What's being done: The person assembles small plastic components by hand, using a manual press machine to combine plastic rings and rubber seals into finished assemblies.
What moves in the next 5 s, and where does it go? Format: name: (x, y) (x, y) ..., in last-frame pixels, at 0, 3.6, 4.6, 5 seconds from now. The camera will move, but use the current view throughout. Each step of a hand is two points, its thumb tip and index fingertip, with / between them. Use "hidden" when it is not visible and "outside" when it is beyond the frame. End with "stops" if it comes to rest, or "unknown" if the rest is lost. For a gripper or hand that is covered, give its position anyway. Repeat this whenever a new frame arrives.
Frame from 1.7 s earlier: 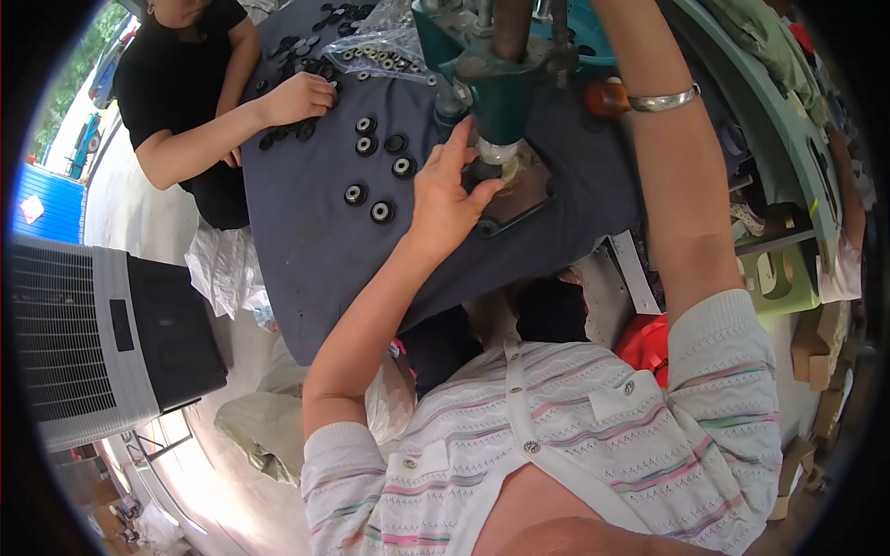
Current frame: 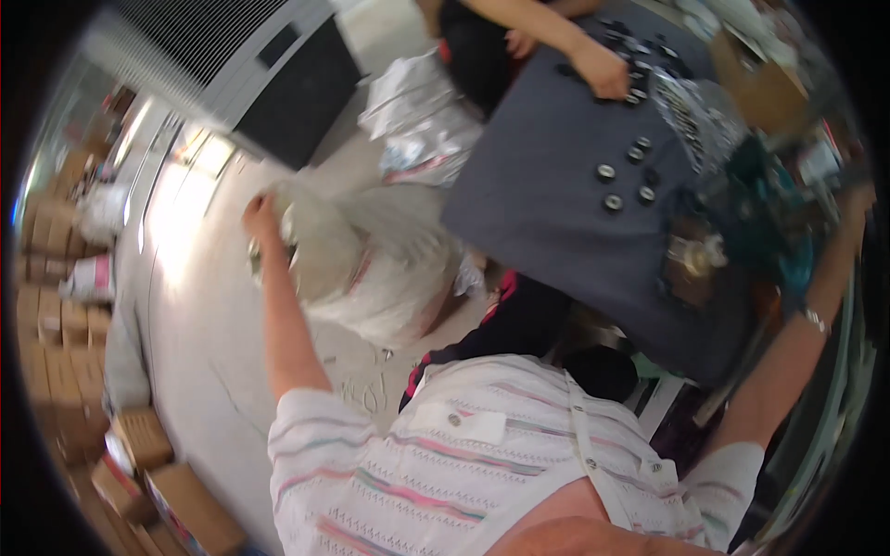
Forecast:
press lever with red knob: hidden hidden (834, 307) (779, 336)
black plastic ring assembly: (605, 172) (668, 223) (689, 254) (690, 245)
left hand: (295, 179)/(289, 181) (659, 234)/(678, 213) (687, 271)/(712, 227) (689, 264)/(715, 215)

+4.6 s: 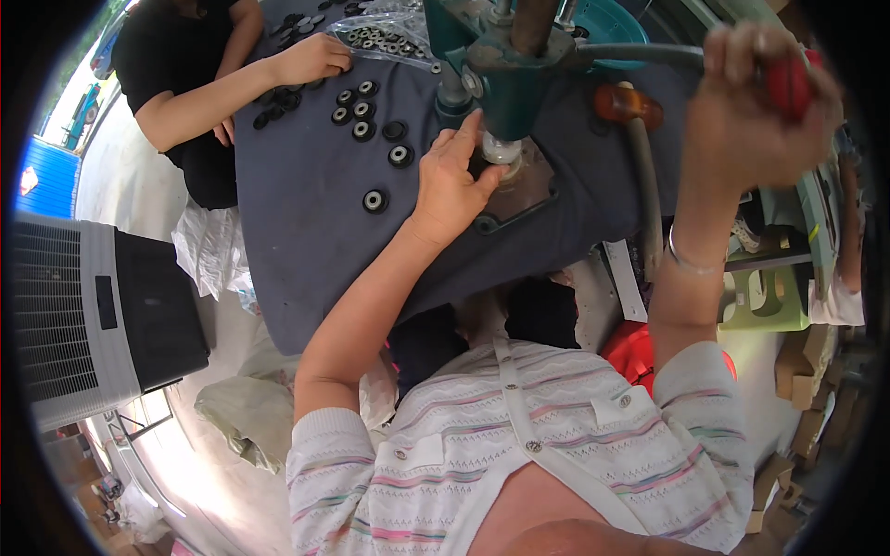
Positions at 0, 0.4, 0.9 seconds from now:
press lever with red knob: (688, 58) (649, 145) outside
black plastic ring assembly: (483, 160) (475, 151) (419, 164)
left hand: (498, 174)/(479, 112) (493, 165)/(470, 99) (428, 177)/(399, 134)
right hand: (820, 100)/(804, 68) (716, 258)/(697, 235) unknown

